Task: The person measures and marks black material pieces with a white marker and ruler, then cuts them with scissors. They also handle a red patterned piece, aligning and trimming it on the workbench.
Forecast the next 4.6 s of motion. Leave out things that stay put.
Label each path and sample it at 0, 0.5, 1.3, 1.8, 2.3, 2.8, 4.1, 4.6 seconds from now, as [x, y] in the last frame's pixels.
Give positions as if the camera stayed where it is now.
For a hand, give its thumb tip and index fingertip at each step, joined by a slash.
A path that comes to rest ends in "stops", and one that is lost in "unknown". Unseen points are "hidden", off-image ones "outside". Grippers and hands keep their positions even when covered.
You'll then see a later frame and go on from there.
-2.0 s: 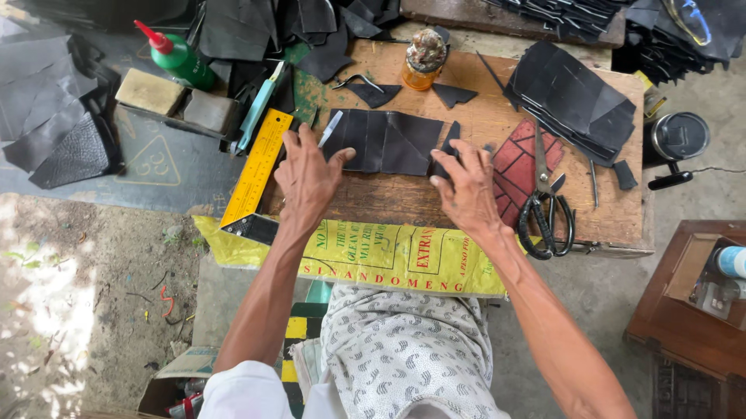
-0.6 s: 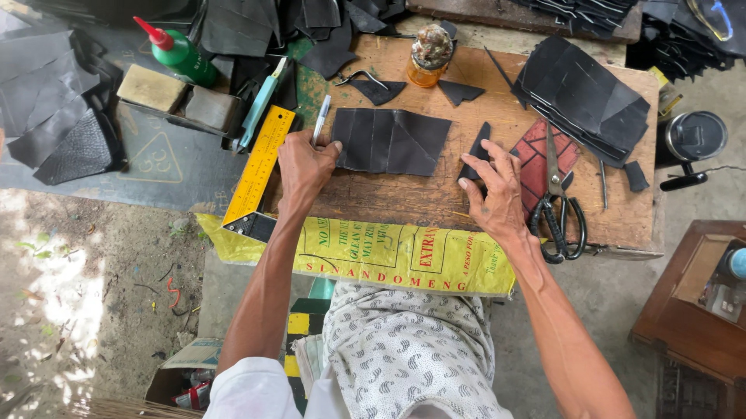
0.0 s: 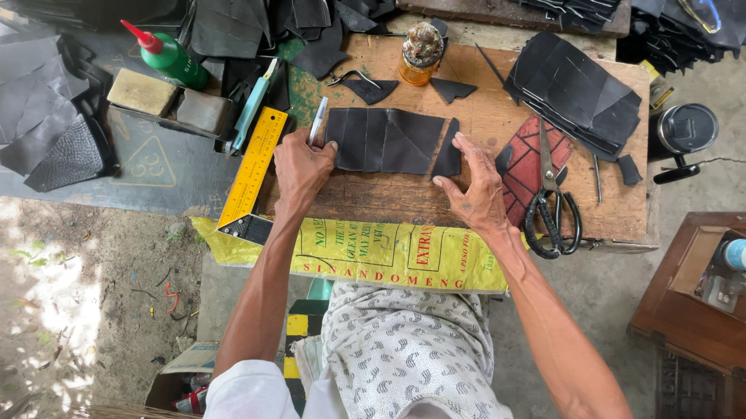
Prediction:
white marker pen: [317, 122] [320, 123] [431, 134] [427, 135] [427, 133] [428, 134] [438, 151] [441, 163]
left hand: [333, 143]/[321, 147] [334, 142]/[321, 147] [420, 157]/[432, 134] [417, 160]/[429, 133] [417, 160]/[427, 133] [416, 160]/[428, 133] [407, 167]/[422, 130] [408, 179]/[421, 141]
right hand: [437, 181]/[460, 135] [436, 180]/[460, 136] [459, 168]/[448, 130] [463, 167]/[448, 142] [449, 195]/[448, 154] [448, 185]/[448, 144] [448, 178]/[450, 144] [449, 177]/[454, 137]

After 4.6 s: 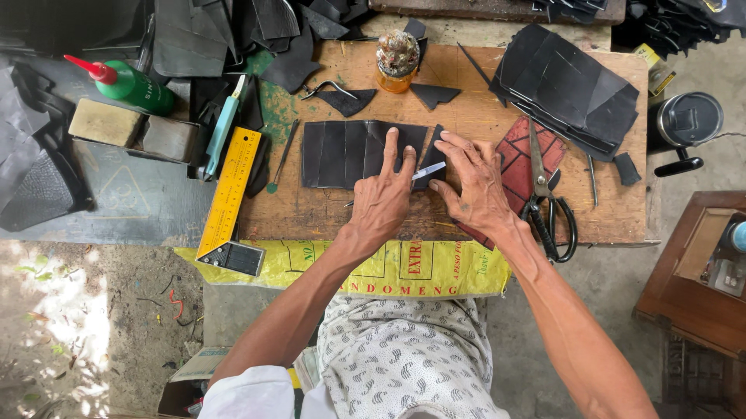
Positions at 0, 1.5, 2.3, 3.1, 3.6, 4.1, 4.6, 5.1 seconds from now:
white marker pen: [428, 171] [310, 177] [308, 171] [206, 226] [186, 239] [197, 286] [211, 285] [214, 286]
yellow try square ruler: [228, 193] [228, 193] [228, 193] [225, 206] [194, 204] [221, 251] [231, 245] [238, 245]
narrow triangular black leather scrap: [470, 214] [470, 214] [470, 214] [500, 200] [414, 221] [280, 134] [240, 90] [198, 40]
light blue utility knife: [224, 126] [224, 126] [224, 126] [224, 126] [224, 126] [224, 126] [218, 82] [151, 34]
left hand: [395, 189]/[406, 148] [311, 194]/[300, 179] [305, 186]/[292, 177] [227, 236]/[213, 233] [190, 241]/[185, 231] [212, 281]/[212, 273] [222, 277]/[224, 272] [230, 277]/[233, 274]
right hand: [437, 186]/[439, 145] [427, 195]/[416, 185] [426, 194]/[423, 187] [493, 204]/[506, 196] [411, 230]/[416, 215] [262, 161]/[288, 148] [227, 123]/[241, 120] [193, 82]/[208, 66]

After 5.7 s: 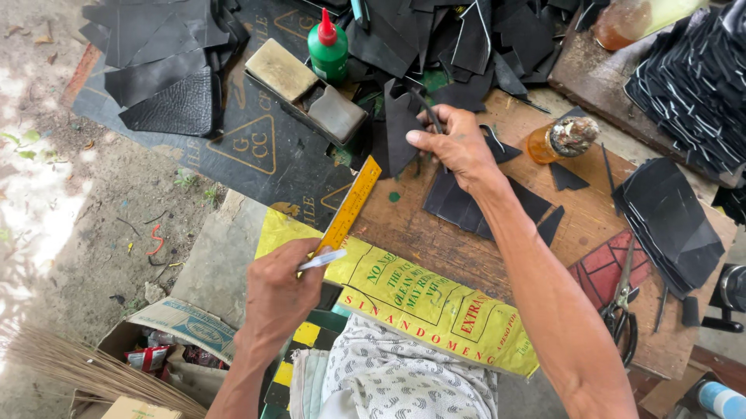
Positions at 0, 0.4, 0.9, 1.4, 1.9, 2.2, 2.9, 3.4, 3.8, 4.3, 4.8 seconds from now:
white marker pen: [322, 260] [284, 272] [296, 239] [282, 239] [294, 235] [300, 238] [299, 240] [299, 238] [284, 243] [237, 259] [271, 244]
yellow try square ruler: [346, 216] [323, 226] [338, 217] [329, 223] [337, 222] [342, 225] [342, 225] [343, 225] [333, 221] [296, 220] [321, 216]
narrow triangular black leather scrap: [430, 114] [391, 135] [477, 122] [486, 265] [578, 292] [580, 276] [580, 256] [577, 247] [584, 256] [450, 197] [504, 245]
notched black leather scrap: [400, 128] [377, 150] [440, 118] [449, 251] [544, 262] [548, 247] [546, 231] [542, 224] [548, 228] [402, 195] [395, 191]
left hand: [322, 255]/[318, 244] [306, 261]/[298, 253] [318, 242]/[312, 233] [312, 249]/[310, 240] [321, 248]/[317, 240] [328, 251]/[323, 242] [325, 252]/[322, 243] [325, 251]/[323, 244] [316, 251]/[313, 244] [277, 262]/[278, 259] [301, 254]/[304, 253]
right hand: [409, 139]/[416, 123] [383, 160]/[397, 131] [452, 134]/[463, 125] [465, 260]/[467, 246] [554, 280]/[562, 267] [556, 266]/[565, 255] [560, 250]/[566, 235] [557, 242]/[560, 229] [560, 248]/[564, 232] [431, 207]/[435, 190] [490, 253]/[495, 213]

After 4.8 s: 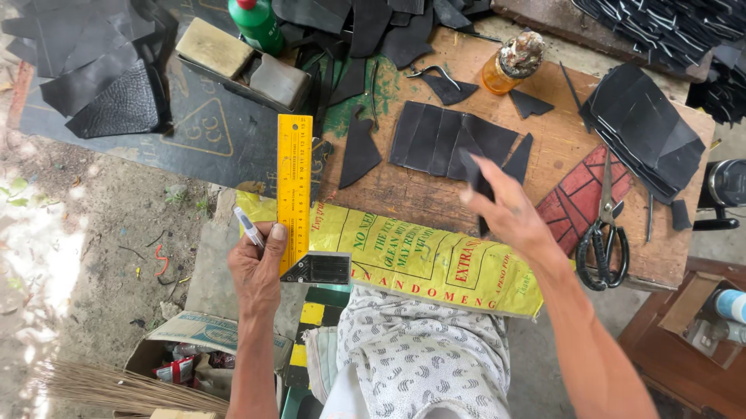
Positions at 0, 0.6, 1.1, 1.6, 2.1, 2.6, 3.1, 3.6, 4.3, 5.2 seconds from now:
white marker pen: [248, 227] [217, 245] [224, 238] [323, 230] [327, 218] [329, 216] [331, 217] [330, 217] [334, 217] [336, 74]
yellow try square ruler: [294, 192] [262, 202] [272, 199] [364, 200] [364, 191] stops
narrow triangular black leather scrap: [478, 184] [448, 89] stops
notched black leather scrap: [358, 151] [353, 157] [355, 168] [352, 155] stops
left hand: [279, 231]/[284, 231] [251, 243]/[256, 240] [259, 238]/[265, 237] [348, 230]/[354, 232] [352, 217]/[359, 219] [356, 216]/[361, 220] [356, 218]/[360, 221] [355, 218]/[359, 223] [356, 218]/[361, 226] [342, 106]/[335, 110]
right hand: [461, 192]/[462, 153] [360, 184]/[341, 135] [374, 181]/[342, 148] [378, 183]/[377, 150] [368, 181]/[365, 144] [369, 182]/[366, 143] [367, 196]/[367, 144] [366, 199]/[366, 143] [361, 195]/[365, 137] [360, 195]/[368, 137]

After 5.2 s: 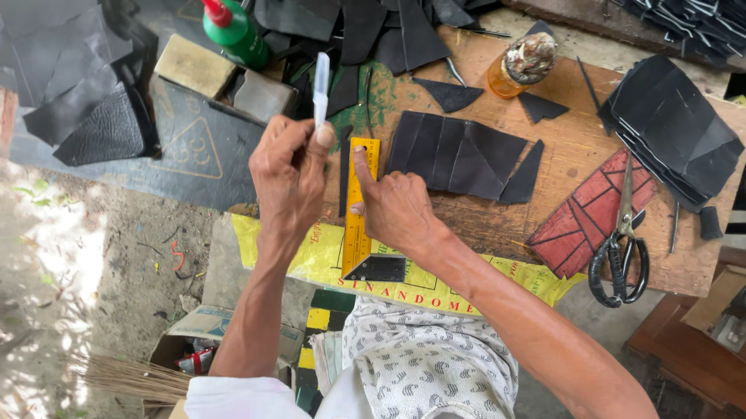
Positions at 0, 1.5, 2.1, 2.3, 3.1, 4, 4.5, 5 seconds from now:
white marker pen: [321, 95] [319, 193] [335, 233] [292, 227] hidden [354, 87] stops
yellow try square ruler: [360, 206] [361, 207] [362, 204] [323, 190] [403, 36] stops
black-handled scissors: [624, 227] [624, 227] [624, 227] [624, 227] [626, 228] [593, 285] [449, 277] [441, 268]
notched black leather scrap: [345, 171] [345, 171] [345, 171] [345, 171] [345, 171] [389, 177] [423, 191] [426, 196]
left hand: [329, 128]/[323, 130] [340, 176]/[335, 166] [335, 244]/[333, 242] [305, 240]/[309, 228] unknown
right hand: [358, 208]/[365, 147] [359, 210]/[362, 146] [356, 205]/[362, 144] [377, 198]/[385, 140] [592, 262]/[598, 254] [566, 350]/[559, 308] [426, 327]/[438, 303] [415, 306]/[440, 297]

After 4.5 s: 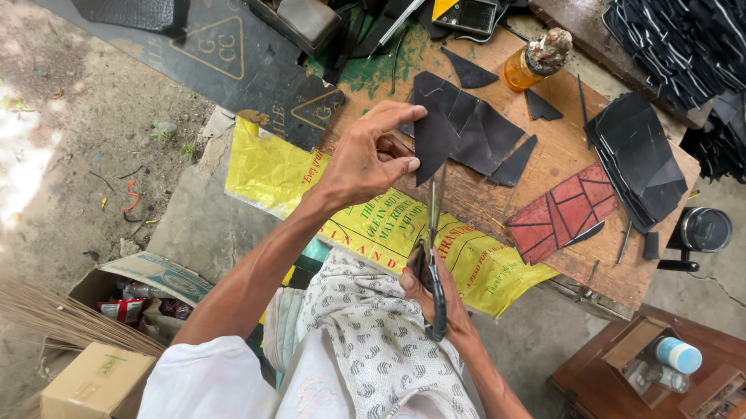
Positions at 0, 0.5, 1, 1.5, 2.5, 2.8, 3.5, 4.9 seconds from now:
black-handled scissors: [431, 236] [427, 225] [429, 225] [431, 228] [432, 226] [431, 225] [426, 227] [439, 220]
notched black leather scrap: [435, 137] [437, 141] [440, 141] [442, 143] [441, 141] [440, 140] [436, 143] [452, 154]
left hand: [413, 166]/[423, 111] [417, 168]/[428, 116] [421, 167]/[430, 114] [423, 168]/[431, 115] [422, 161]/[428, 115] [421, 160]/[428, 115] [418, 158]/[423, 118] [429, 162]/[435, 130]
right hand: [400, 278]/[412, 265] [394, 257]/[416, 257] [401, 252]/[414, 256] [413, 265]/[419, 260] [418, 266]/[421, 264] [419, 267]/[421, 267] [414, 262]/[421, 271] [422, 257]/[426, 262]

